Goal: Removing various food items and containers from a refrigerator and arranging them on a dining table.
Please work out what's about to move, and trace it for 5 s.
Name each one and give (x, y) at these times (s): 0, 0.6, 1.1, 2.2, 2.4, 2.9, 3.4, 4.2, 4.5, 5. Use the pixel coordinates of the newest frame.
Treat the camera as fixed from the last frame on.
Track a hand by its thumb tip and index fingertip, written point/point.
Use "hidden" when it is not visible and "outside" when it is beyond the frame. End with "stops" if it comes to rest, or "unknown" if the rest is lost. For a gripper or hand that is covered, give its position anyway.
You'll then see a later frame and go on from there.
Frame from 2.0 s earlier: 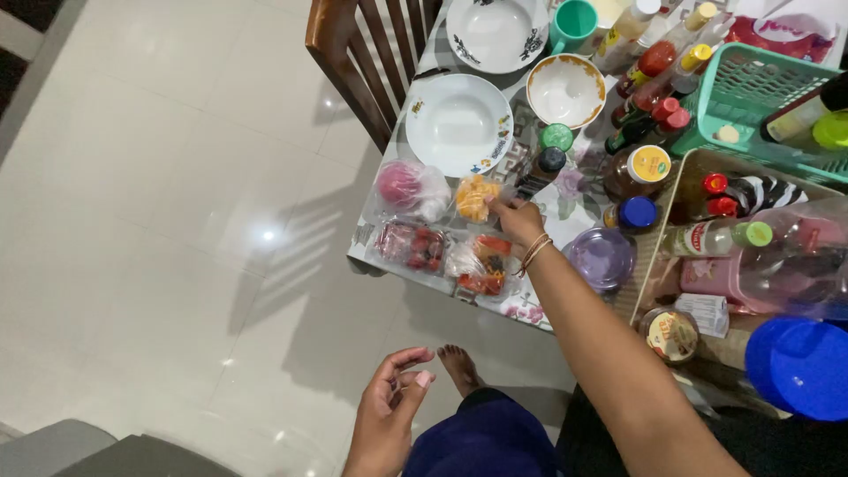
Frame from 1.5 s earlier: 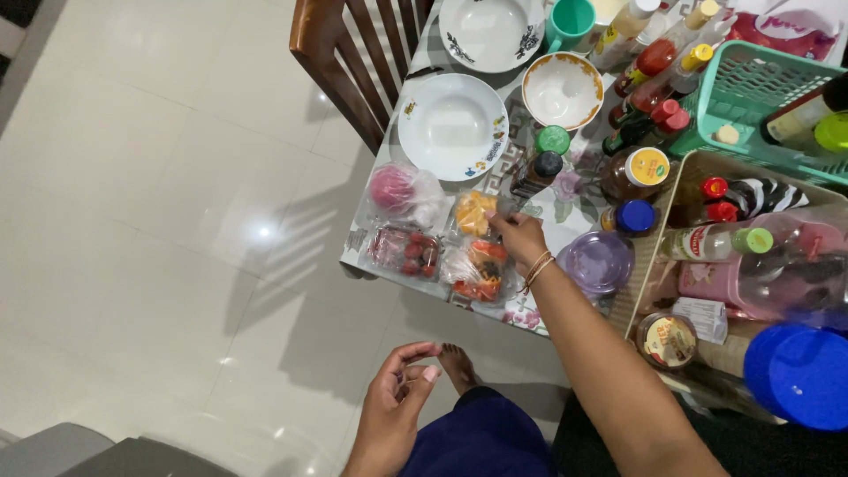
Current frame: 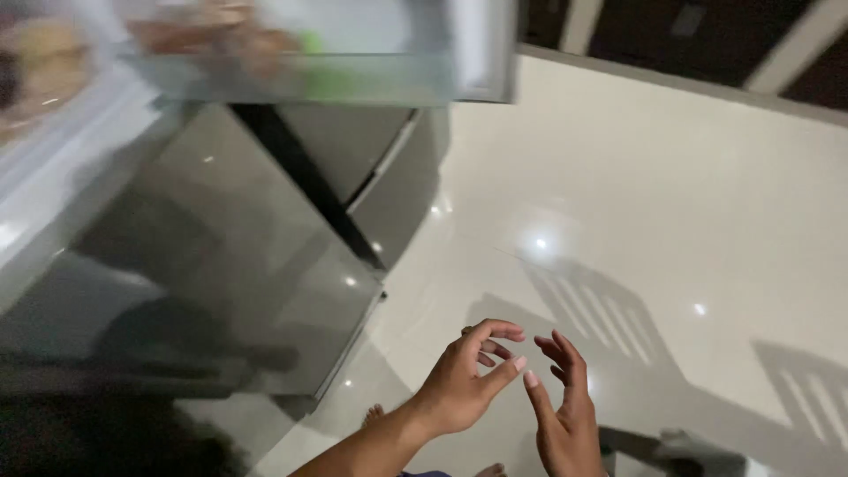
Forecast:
popsicle mold with red and blue lids: hidden outside outside outside outside outside outside (537, 136) (746, 292) outside
left hand: (522, 362)/(520, 335) (169, 287)/(164, 253) (25, 273)/outside (67, 229)/(45, 242) (56, 227)/(29, 240) (37, 214)/(6, 224) (101, 216)/(76, 214) (481, 260)/(487, 235) (609, 339)/(617, 316) (711, 449)/(716, 433)
right hand: (530, 373)/(555, 330) (217, 268)/(216, 205) outside outside outside outside outside (495, 219)/(586, 167) (636, 333)/(751, 325) outside

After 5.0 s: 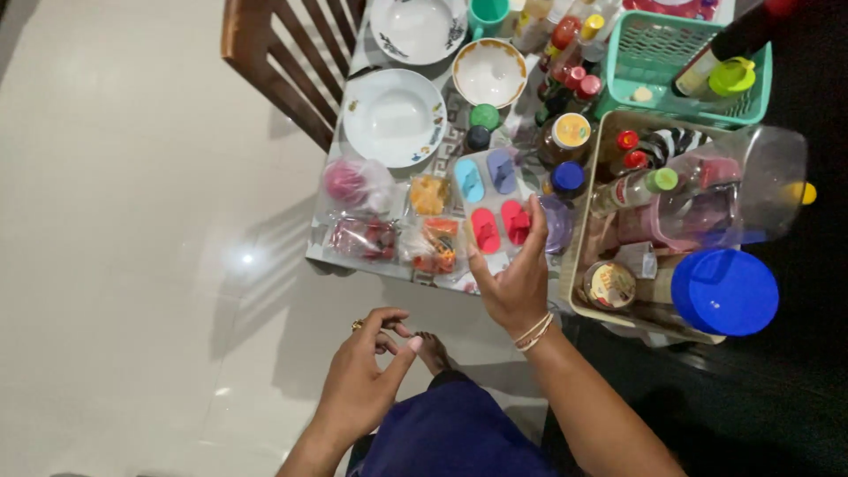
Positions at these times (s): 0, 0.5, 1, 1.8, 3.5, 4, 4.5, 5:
popsicle mold with red and blue lids: (493, 200) (514, 164) (508, 162) (515, 168) stops
left hand: (418, 343)/(404, 314) (462, 297)/(451, 273) (463, 282)/(454, 260) (385, 289)/(365, 261) unknown
right hand: (469, 251)/(534, 199) (493, 180)/(549, 155) (485, 176)/(538, 152) (396, 221)/(444, 145) unknown

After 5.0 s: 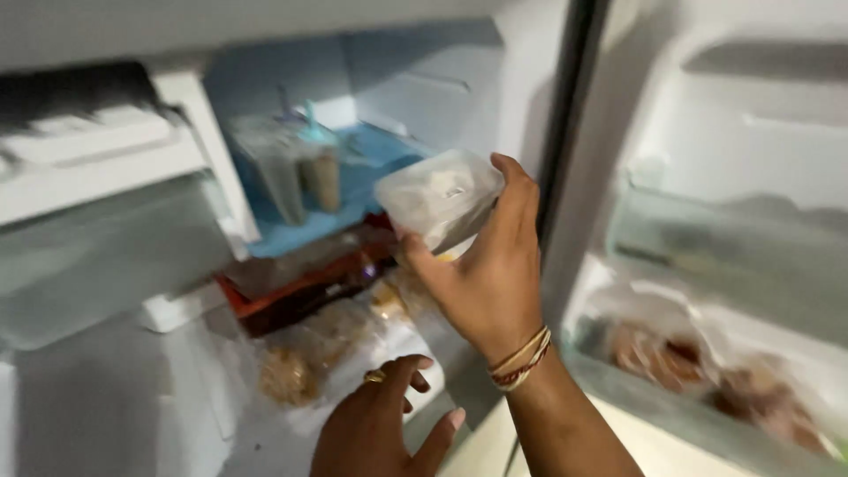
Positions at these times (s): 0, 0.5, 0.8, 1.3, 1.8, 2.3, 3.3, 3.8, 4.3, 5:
small translucent white lidded container: (440, 199) (533, 447) outside outside outside outside hidden hidden hidden hidden
freezer door: (716, 232) (716, 232) (716, 232) (716, 232) (716, 232) (716, 232) (716, 232) (716, 232) (798, 411) outside
left hand: (456, 420)/(428, 362) outside outside outside outside outside outside outside outside outside
right hand: (413, 239)/(505, 159) outside/(629, 424) outside outside unknown

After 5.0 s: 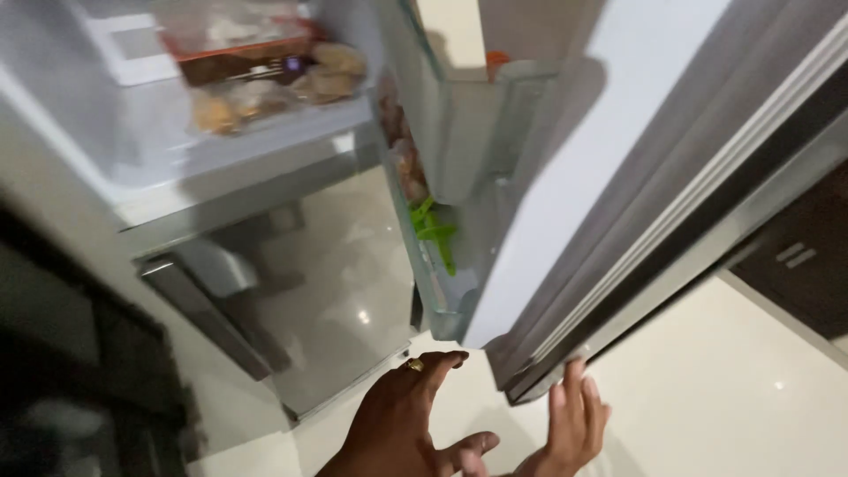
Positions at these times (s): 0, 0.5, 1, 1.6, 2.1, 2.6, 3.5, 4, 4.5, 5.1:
freezer door: (570, 172) (535, 156) (474, 113) (505, 136) (291, 214) hidden hidden hidden hidden hidden
left hand: (485, 432)/(452, 353) (447, 432)/(412, 359) (298, 361)/(272, 312) (256, 356)/(241, 316) outside/(397, 470) outside outside outside outside outside
right hand: (481, 414)/(555, 383) outside/(467, 411) (257, 405)/(304, 297) (206, 341)/(271, 242) outside/(402, 431) outside outside outside outside outside

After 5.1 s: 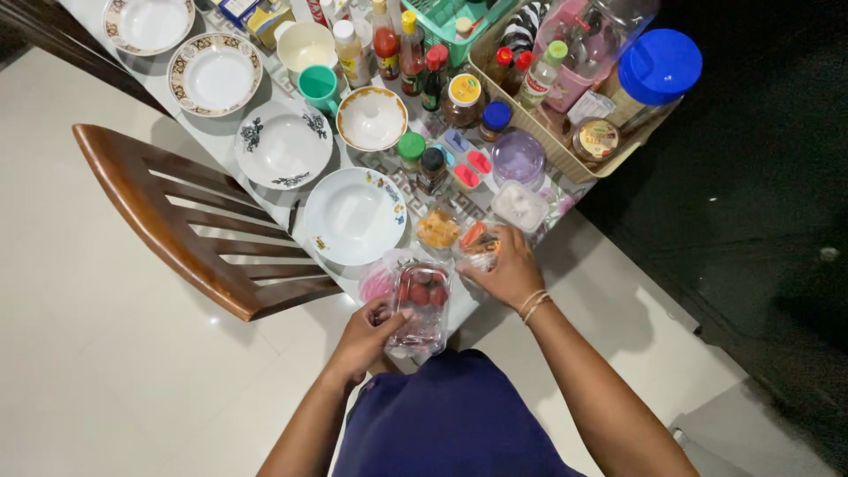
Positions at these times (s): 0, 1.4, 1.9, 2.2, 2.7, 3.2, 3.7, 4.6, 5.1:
clear box of strawberries: (419, 307) (374, 326) (173, 355) (60, 323) outside outside outside outside outside
plastic bag of orange papaya pieces: (480, 246) (465, 238) (309, 200) (172, 169) (134, 22) outside outside outside outside
left hand: (408, 315)/(396, 302) (363, 337)/(367, 327) (174, 368)/(191, 340) (60, 336)/(86, 312) outside/(11, 175) outside outside outside outside
right hand: (460, 270)/(482, 239) (455, 270)/(464, 211) (256, 251)/(255, 167) (99, 221)/(64, 124) (59, 54)/outside outside outside outside outside

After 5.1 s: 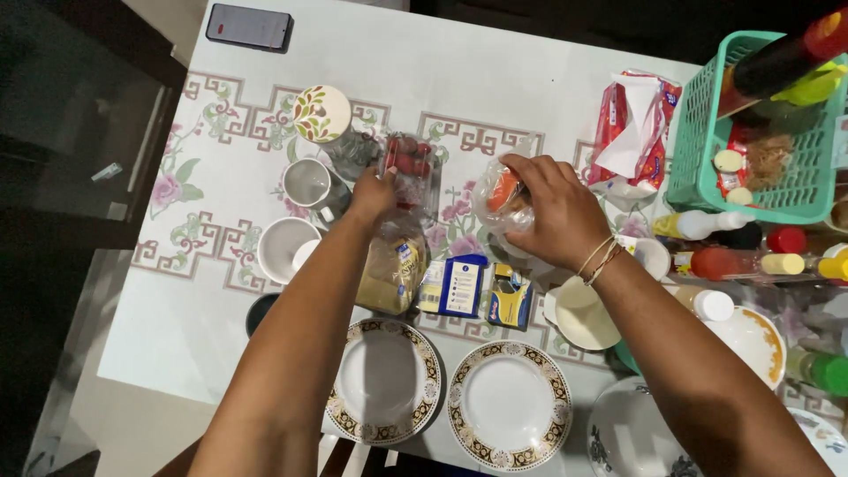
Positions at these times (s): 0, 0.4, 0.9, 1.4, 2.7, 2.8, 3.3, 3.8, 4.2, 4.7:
clear box of strawberries: (409, 171) (402, 163) (407, 157) (408, 152) (400, 167) stops
plastic bag of orange papaya pieces: (505, 195) (506, 195) (514, 198) (515, 204) (490, 220) (480, 234) (466, 256) (467, 263) (467, 265) (464, 258)
left hand: (394, 168)/(395, 175) (388, 166)/(377, 168) (423, 190)/(377, 148) (420, 190)/(380, 147) (494, 242)/(477, 204) (483, 249)/(478, 212) (435, 269)/(454, 234) (469, 305)/(435, 223) (471, 321)/(431, 219) (467, 308)/(426, 219)
right hand: (513, 233)/(507, 159) (514, 233)/(510, 160) (520, 236)/(515, 163) (523, 242)/(518, 169) (494, 261)/(502, 176) (483, 284)/(496, 187) (532, 242)/(525, 212) (517, 246)/(513, 238) (520, 257)/(521, 218) (536, 246)/(524, 250)

